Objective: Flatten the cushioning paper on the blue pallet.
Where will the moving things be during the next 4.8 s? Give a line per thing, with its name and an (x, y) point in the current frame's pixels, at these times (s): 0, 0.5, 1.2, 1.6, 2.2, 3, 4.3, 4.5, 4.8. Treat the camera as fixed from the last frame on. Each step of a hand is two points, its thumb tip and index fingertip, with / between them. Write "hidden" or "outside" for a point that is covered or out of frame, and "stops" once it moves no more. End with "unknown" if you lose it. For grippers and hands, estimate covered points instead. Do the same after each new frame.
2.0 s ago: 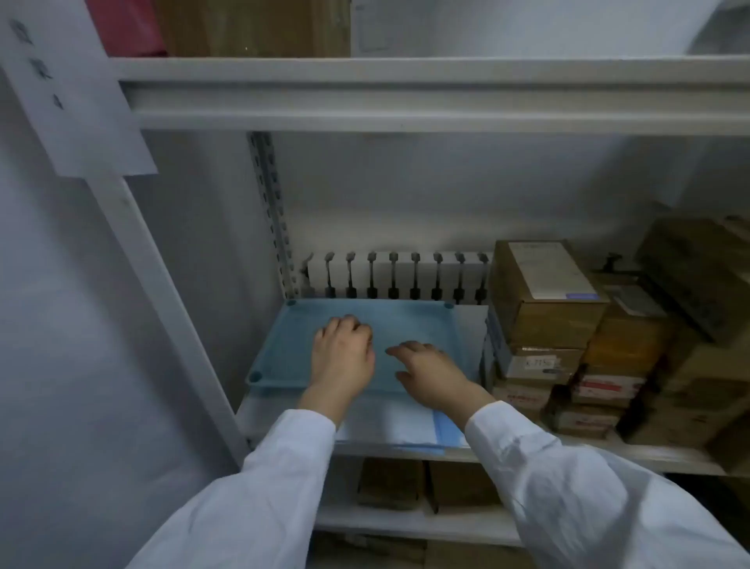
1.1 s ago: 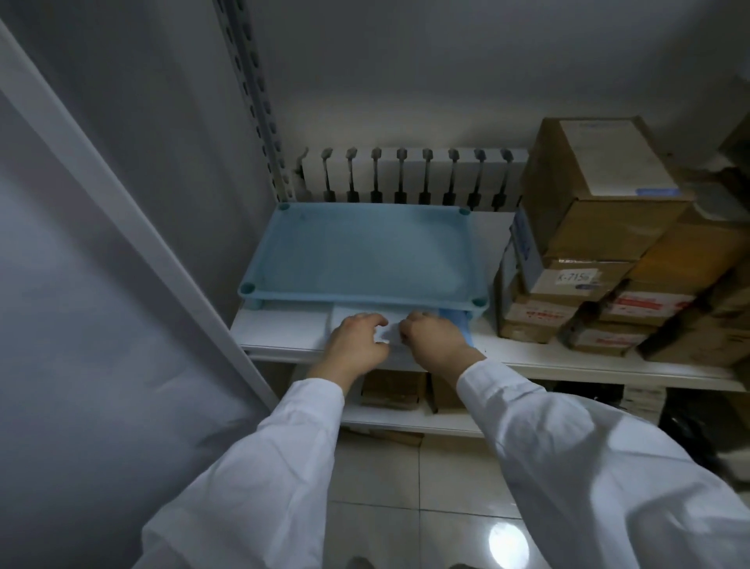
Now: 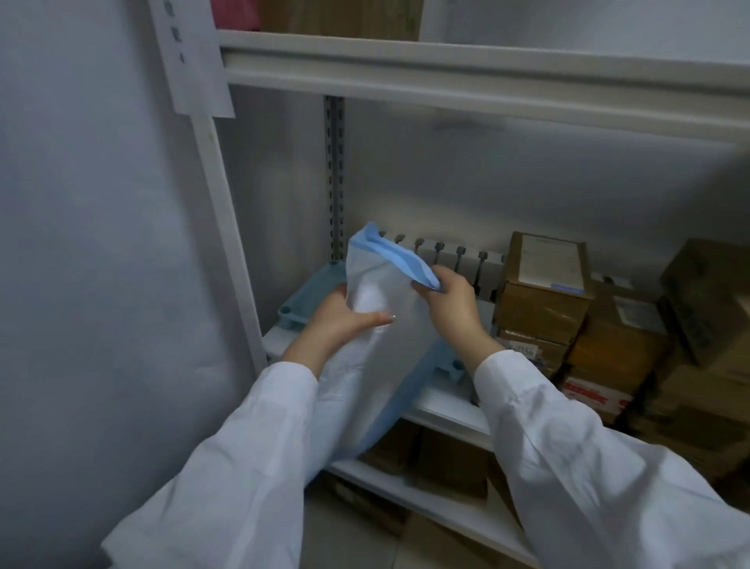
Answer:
white cushioning paper with blue border: (375, 346) (349, 296) (361, 239) (386, 282) (380, 299) (370, 308) (370, 314) (371, 316) (365, 323)
left hand: (393, 306)/(367, 290) (309, 253)/(332, 258) (342, 223)/(341, 216) (335, 279)/(337, 280) (319, 302)/(293, 297) (351, 341)/(360, 341) (374, 353)/(389, 350) (373, 359)/(385, 354) (418, 314)/(423, 315)
right hand: (418, 281)/(415, 277) (369, 288)/(414, 307) (425, 250)/(421, 229) (427, 322)/(424, 288) (381, 344)/(400, 342) (395, 352)/(392, 350) (390, 369)/(388, 354) (395, 372)/(391, 354) (416, 306)/(405, 285)

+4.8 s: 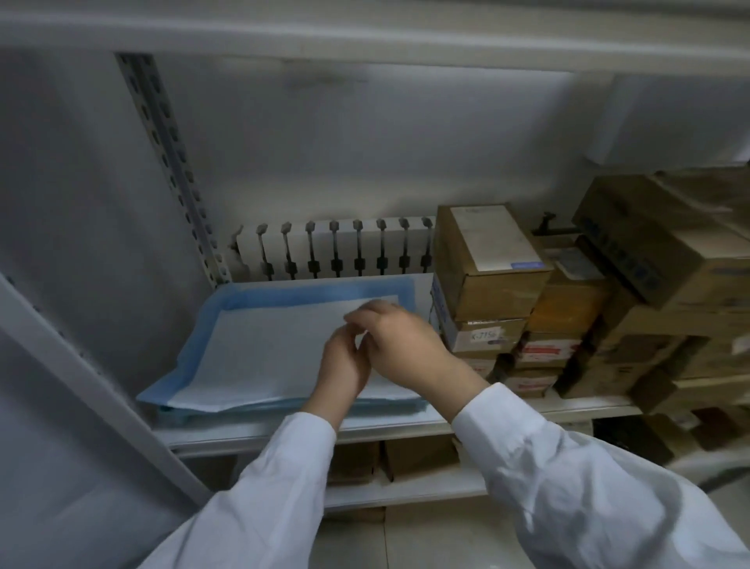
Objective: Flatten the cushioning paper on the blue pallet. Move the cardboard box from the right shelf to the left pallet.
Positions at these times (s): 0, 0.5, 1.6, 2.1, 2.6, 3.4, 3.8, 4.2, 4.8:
brown box with long white label: (490, 260) (485, 260) (368, 286) (293, 303) (232, 313) (232, 347) stops
flat box with blue tape and numbered sticker: (480, 331) (480, 331) (459, 288) (373, 275) (289, 279) (223, 278) (211, 288) (213, 297) (213, 297)
left hand: (366, 333)/(370, 330) (462, 258)/(452, 276) (358, 302)/(350, 303) (277, 312)/(277, 317) (212, 304)/(226, 314) (189, 277)/(212, 282) (167, 292)/(197, 292) (217, 277)/(156, 269) (403, 316)/(406, 317)
right hand: (366, 330)/(342, 306) (491, 241)/(530, 220) (435, 302)/(469, 249) (383, 260)/(377, 268) (298, 256)/(294, 266) (185, 275)/(220, 257) (207, 298)/(210, 276) (246, 286)/(257, 254) (425, 300)/(448, 277)

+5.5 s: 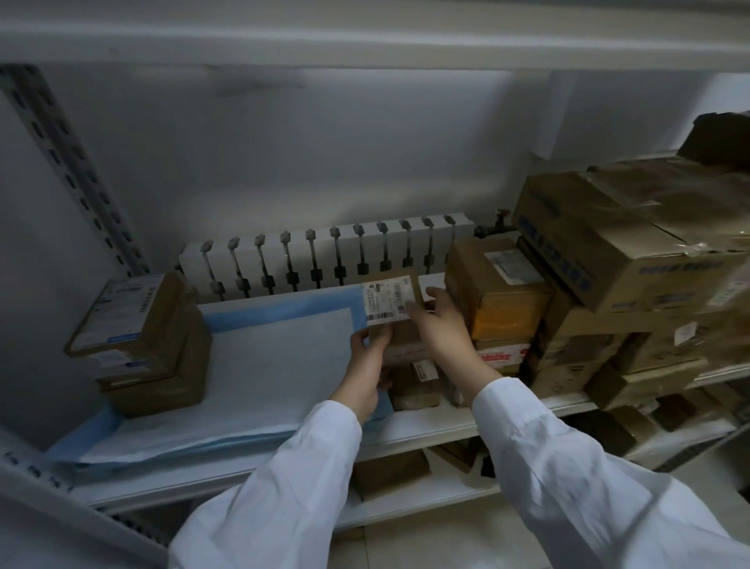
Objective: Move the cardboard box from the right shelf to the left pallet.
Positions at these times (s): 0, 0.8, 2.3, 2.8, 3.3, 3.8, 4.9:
small box with barcode label and red-lettered tape: (394, 314) (312, 317) (116, 283) (121, 300) stops
small dark taped box: (415, 385) (401, 350) (159, 232) (106, 226) (117, 240) (105, 243) (105, 243)
box with orange taped end: (497, 287) (497, 287) (497, 287) (497, 287) (497, 287) (497, 287) (471, 282)
left hand: (388, 321)/(379, 327) (301, 326)/(306, 327) (6, 273)/(36, 296) outside/(23, 239) outside/(21, 246) (59, 237)/(26, 206) (474, 280)/(484, 308)
right hand: (408, 297)/(416, 288) (379, 378)/(409, 345) (75, 241)/(145, 211) (46, 234)/(76, 203) (79, 258)/(93, 220) (131, 241)/(146, 204) (480, 279)/(485, 265)

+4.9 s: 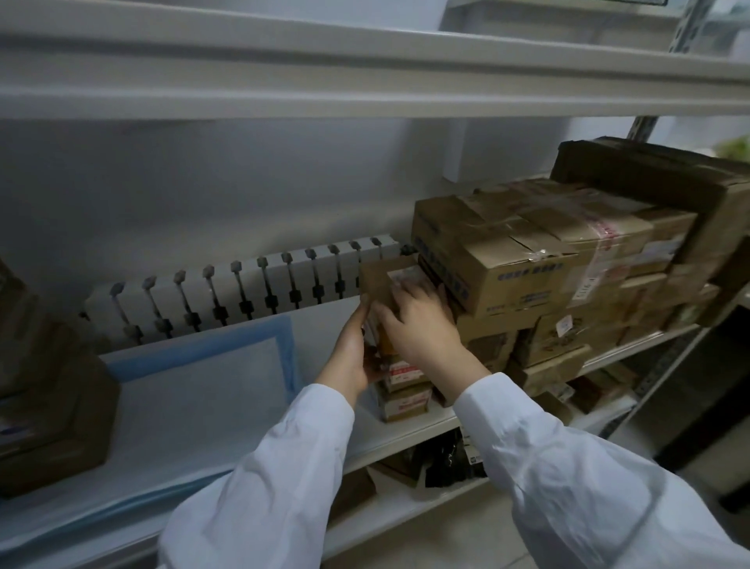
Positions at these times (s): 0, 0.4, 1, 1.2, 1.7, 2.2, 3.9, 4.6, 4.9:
box with orange taped end: (393, 299) (394, 300) (322, 311) (303, 318) (296, 326) (282, 324) (141, 395) (153, 424) (148, 425)
flat box with shipping label and red tape: (402, 373) (402, 373) (395, 348) (397, 332) (397, 331) (390, 331) (214, 343) (117, 360) (111, 363)
left hand: (376, 299)/(390, 324) (383, 294)/(385, 309) (295, 312)/(310, 320) (276, 322)/(295, 327) (265, 332)/(288, 332) (247, 332)/(269, 332) (105, 440)/(90, 420) (88, 427)/(108, 421) (72, 418)/(95, 399)
right hand: (379, 298)/(387, 283) (392, 287)/(384, 285) (385, 324)/(392, 306) (376, 357)/(399, 323) (365, 356)/(393, 320) (373, 362)/(383, 313) (214, 326)/(210, 333) (111, 372)/(113, 333) (119, 373)/(109, 344)

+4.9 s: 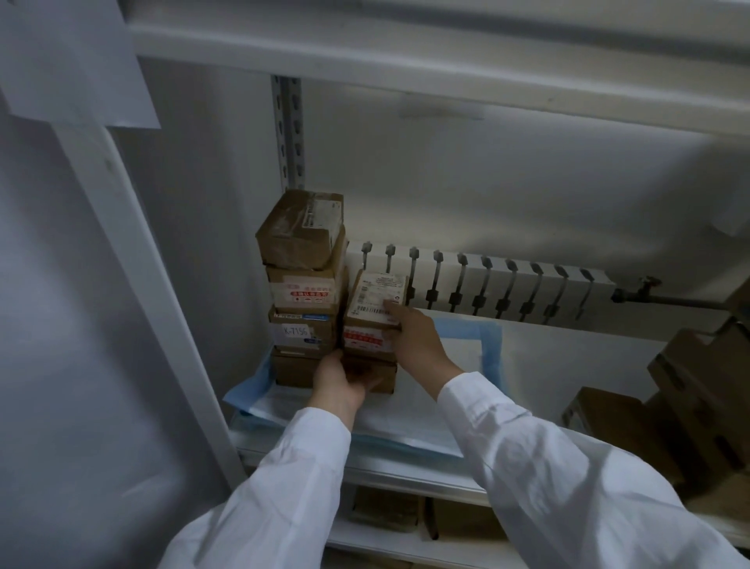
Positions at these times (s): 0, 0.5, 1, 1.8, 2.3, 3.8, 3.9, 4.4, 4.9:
flat box with shipping label and red tape: (375, 314) (388, 334) stops
small box with red-and-white tape stripe: (621, 432) (621, 432) (626, 446) (624, 418) (612, 358) (689, 306) (656, 303) (488, 264) (390, 278)
long box with blue printing: (741, 303) (741, 303) (741, 303) (741, 303) (741, 303) outside outside (569, 255) (500, 274)
left hand: (343, 348)/(353, 338) (377, 345)/(395, 346) (538, 394)/(557, 405) (648, 414)/(616, 422) (621, 367)/(617, 370) (678, 330)/(688, 319) (642, 325)/(648, 311) (478, 287)/(474, 282) (380, 265)/(380, 269)
right hand: (391, 328)/(384, 300) (426, 343)/(446, 308) (598, 404)/(603, 397) (660, 409)/(653, 390) (668, 352)/(660, 323) outside outside (646, 307)/(714, 298) (554, 310)/(593, 307)

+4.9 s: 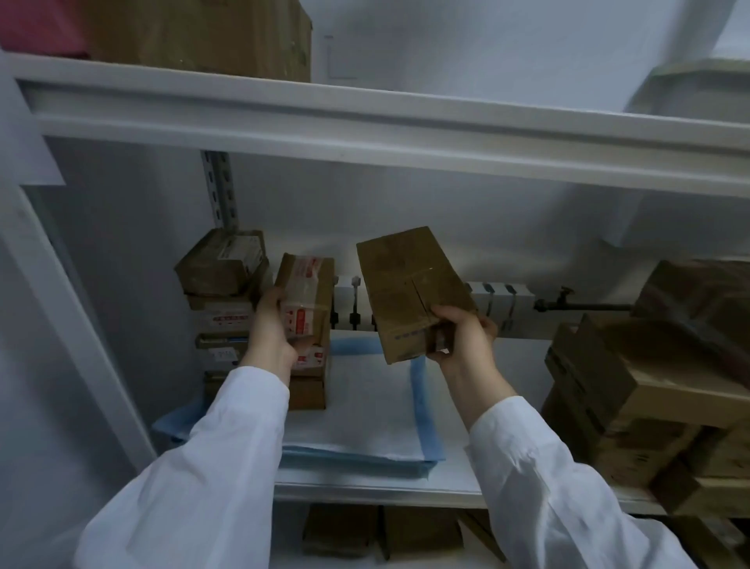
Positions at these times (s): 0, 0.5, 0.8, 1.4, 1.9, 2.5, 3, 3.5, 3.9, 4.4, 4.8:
long box with blue printing: (415, 291) (398, 320) (385, 358) (364, 375) (363, 381) (358, 384) stops
plain flat brown box: (662, 370) (662, 370) (662, 370) (662, 370) (662, 370) (662, 370) (655, 366) (655, 365) (581, 324) (545, 328) (502, 313)
brown box with white and red shipping label: (609, 405) (609, 405) (609, 405) (609, 405) (609, 405) (609, 405) (609, 405) (609, 405) (631, 381) (625, 377) (612, 334)
left hand: (287, 286)/(292, 291) (270, 301)/(284, 315) (275, 313)/(280, 324) (330, 396)/(337, 399) (334, 398)/(334, 403) (437, 353)/(442, 360) (611, 368)/(608, 380) (665, 371)/(634, 379) (576, 338)/(575, 356) (542, 349)/(541, 361) (489, 348)/(484, 346)
right hand: (428, 310)/(464, 307) (406, 328)/(425, 329) (386, 362)/(409, 372) (370, 401)/(374, 394) (373, 411)/(376, 416) (491, 330)/(483, 320) (690, 363)/(738, 354) (670, 373)/(730, 374) (651, 378)/(690, 430) (619, 377)/(617, 415) (608, 354)/(634, 400)

